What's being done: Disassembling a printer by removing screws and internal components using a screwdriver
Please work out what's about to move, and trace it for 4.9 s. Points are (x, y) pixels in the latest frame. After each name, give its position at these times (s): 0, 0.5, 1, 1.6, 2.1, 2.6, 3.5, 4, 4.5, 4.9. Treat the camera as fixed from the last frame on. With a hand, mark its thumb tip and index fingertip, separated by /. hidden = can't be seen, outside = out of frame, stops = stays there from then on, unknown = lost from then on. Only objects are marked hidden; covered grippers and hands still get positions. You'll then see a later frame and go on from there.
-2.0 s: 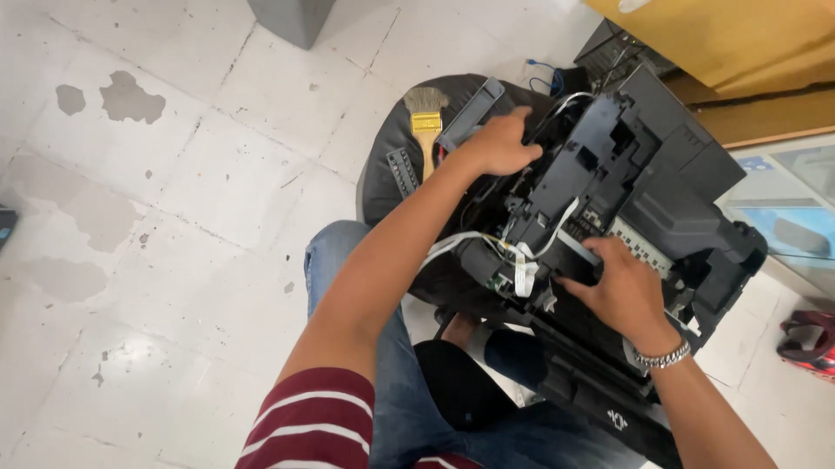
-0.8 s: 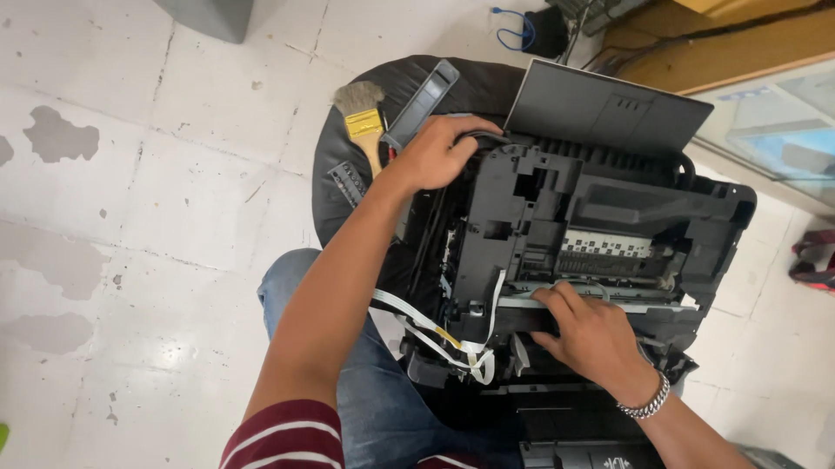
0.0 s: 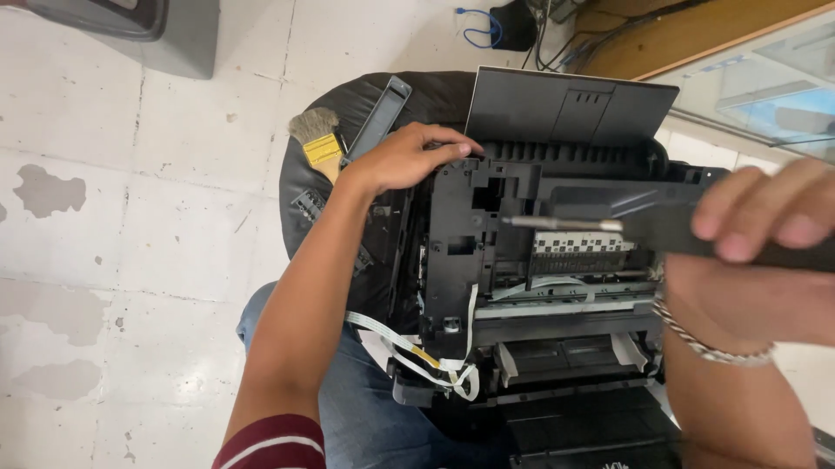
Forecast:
black printer: (568, 261) (548, 267) (542, 266) (547, 265) (558, 261) (558, 261) (559, 263) stops
black-handled screwdriver: (665, 228) (563, 201) (568, 190) (562, 195) (551, 193) (553, 190) (548, 185) (565, 208) (609, 391) (608, 457)
blue-banded screwdriver bit: (509, 220) (502, 174) (502, 170) (495, 180) (485, 185) (489, 185) (485, 184) (480, 193) (466, 345) outside
left hand: (470, 145)/(482, 151) (468, 142)/(480, 152) (468, 143)/(479, 150) (467, 145)/(475, 151) (469, 147)/(474, 154) (466, 147)/(471, 153) (464, 147)/(469, 149) (453, 147)/(460, 138) (424, 426)/(428, 360) outside
right hand: outside/(799, 242) (637, 230)/(593, 205) (630, 204)/(585, 183) (549, 180)/(582, 182) (546, 202)/(559, 180) (552, 184)/(619, 196) (544, 189)/(587, 178) (576, 217)/(595, 192) (669, 420)/(641, 381) outside/(634, 439)

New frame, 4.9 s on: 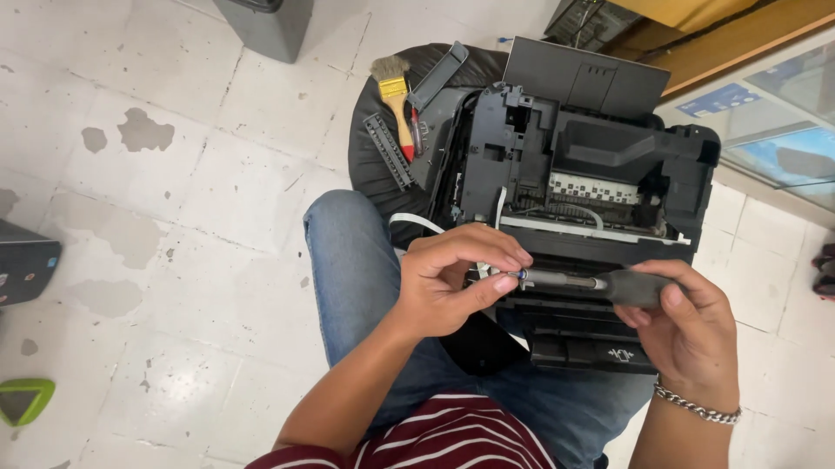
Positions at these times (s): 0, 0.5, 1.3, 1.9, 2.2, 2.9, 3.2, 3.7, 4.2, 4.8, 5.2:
black-handled screwdriver: (616, 285) (651, 280) (635, 265) (634, 261) (633, 261) (643, 264) (661, 260) (670, 252) (667, 253) (667, 254) (659, 259)
blue-banded screwdriver bit: (517, 275) (384, 177) (364, 120) hidden hidden hidden hidden hidden hidden hidden hidden
left hand: (514, 281)/(512, 268) (380, 179)/(372, 165) (359, 122)/(362, 118) (367, 127)/(370, 121) (369, 128)/(372, 122) (367, 133)/(372, 121) (390, 147)/(401, 136) (368, 137)/(367, 122) (391, 189)/(390, 180) (387, 179)/(394, 177) (396, 170)/(396, 164)
right hand: (666, 292)/(637, 273) (695, 294)/(668, 278) (676, 281)/(651, 273) (675, 278)/(651, 272) (676, 282)/(650, 274) (684, 284)/(659, 282) (698, 285)/(676, 291) (697, 286)/(673, 283) (694, 285)/(668, 282) (701, 284)/(670, 279) (696, 294)/(671, 289)

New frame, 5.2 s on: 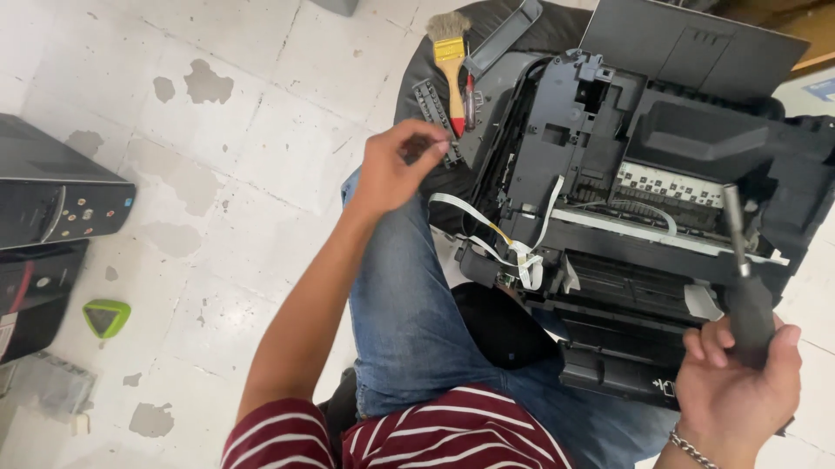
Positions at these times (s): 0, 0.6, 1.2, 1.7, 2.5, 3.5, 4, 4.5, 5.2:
black printer: (652, 202) (652, 202) (652, 202) (652, 202) (652, 202) (636, 203) (646, 204) (648, 198) (650, 193)
black-handled screwdriver: (746, 284) (660, 360) (674, 377) (652, 352) (728, 180) (657, 114) (662, 107) (658, 59) (645, 51)
blue-banded screwdriver bit: (449, 139) (546, 318) (583, 332) (595, 307) (628, 108) (594, 79) (595, 74) (592, 54) (584, 59)
left hand: (442, 147)/(442, 141) (543, 320)/(530, 297) (597, 366)/(588, 348) (607, 333)/(601, 303) (592, 40)/(599, 9) (567, 53)/(585, 42) (566, 55)/(587, 43) (565, 56)/(585, 44) (558, 49)/(577, 37)
right hand: (791, 334)/(756, 321) (737, 408)/(717, 362) (749, 422)/(707, 371) (719, 360)/(650, 360) (782, 201)/(774, 196) (649, 122)/(692, 105) (654, 107)/(697, 92) (648, 72)/(679, 37) (633, 45)/(671, 33)

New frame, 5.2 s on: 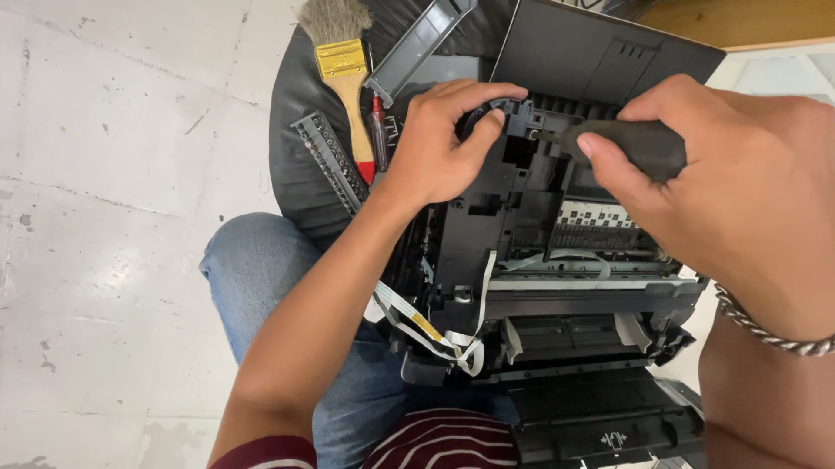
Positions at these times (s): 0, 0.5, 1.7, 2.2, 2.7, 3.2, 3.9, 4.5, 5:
black-handled screwdriver: (611, 146) (618, 150) (687, 189) (689, 409) (658, 440) (664, 426) (663, 424) (732, 430) (757, 436)
blue-banded screwdriver bit: (532, 134) (539, 137) (545, 148) (571, 367) (380, 337) hidden hidden hidden hidden
left hand: (499, 112)/(524, 96) (499, 113)/(526, 99) (503, 127)/(531, 100) (577, 429)/(591, 418) (376, 350)/(374, 326) (335, 210)/(336, 196) (339, 198)/(345, 185) outside unknown
right hand: (597, 133)/(645, 132) (615, 159)/(618, 127) (688, 218)/(722, 172) (727, 452)/(732, 407) outside/(678, 442) (689, 467)/(675, 421) (690, 465)/(677, 426) (756, 465)/(721, 437) outside/(731, 443)

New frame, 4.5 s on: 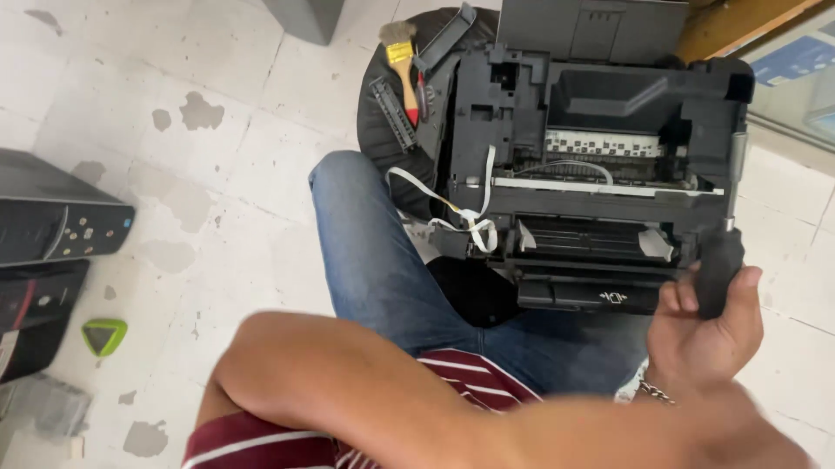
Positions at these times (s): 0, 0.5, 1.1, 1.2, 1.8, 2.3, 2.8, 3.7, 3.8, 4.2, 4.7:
black-handled screwdriver: (723, 248) (761, 259) (566, 231) (562, 234) (499, 188) (470, 189) (456, 182) (505, 244) (498, 242) (494, 237) (505, 233)
black cylindrical bit holder: hidden hidden hidden hidden (526, 273) (535, 276) (537, 279) (550, 273) (547, 272) (551, 262) (558, 254)
right hand: (751, 270)/(724, 270) (778, 299)/(745, 284) (566, 318)/(584, 274) (560, 333)/(571, 278) (510, 293)/(547, 254) (528, 282)/(553, 269) (536, 295)/(561, 284) (540, 300)/(576, 296) (537, 300)/(573, 294) (541, 292)/(574, 279) (546, 284)/(571, 274)

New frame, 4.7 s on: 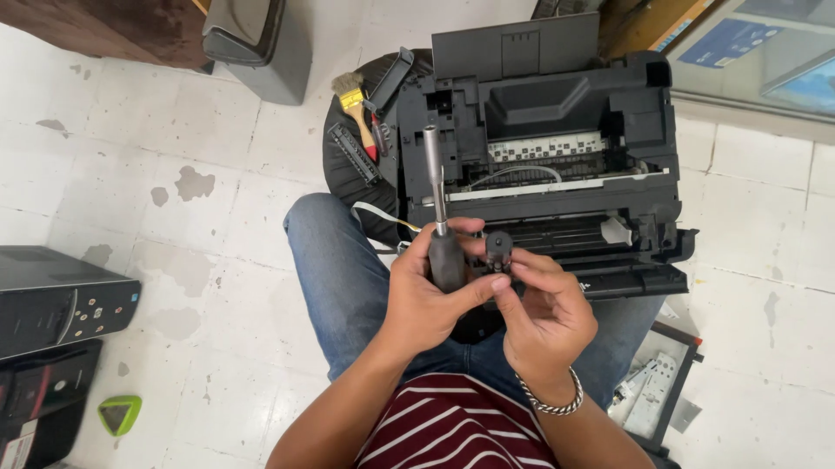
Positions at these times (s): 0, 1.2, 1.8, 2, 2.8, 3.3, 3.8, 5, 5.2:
black-handled screwdriver: (444, 241) (464, 245) (431, 217) (435, 225) (513, 308) (514, 313) (516, 307) (461, 238) (461, 237)
black cylindrical bit holder: (498, 253) (524, 254) (484, 221) (492, 227) (553, 339) (551, 343) (551, 331) (519, 247) (518, 245)
red-banded screwdriver bit: hidden hidden (531, 269) (521, 283) (586, 235) (592, 250) (591, 249) (462, 114) (462, 113)
left hand: (503, 282)/(475, 226) (521, 273)/(500, 221) (504, 253)/(475, 202) (506, 260)/(478, 202) (544, 367)/(550, 305) (541, 370)/(550, 311) (544, 357)/(550, 301) (523, 281)/(499, 224) (520, 277)/(497, 225)
right hand: (495, 283)/(517, 270) (527, 269)/(533, 268) (520, 278)/(544, 276) (524, 284)/(535, 279) (616, 230)/(590, 219) (617, 245)/(594, 240) (613, 257)/(601, 237) (515, 274)/(538, 254) (517, 275)/(538, 251)

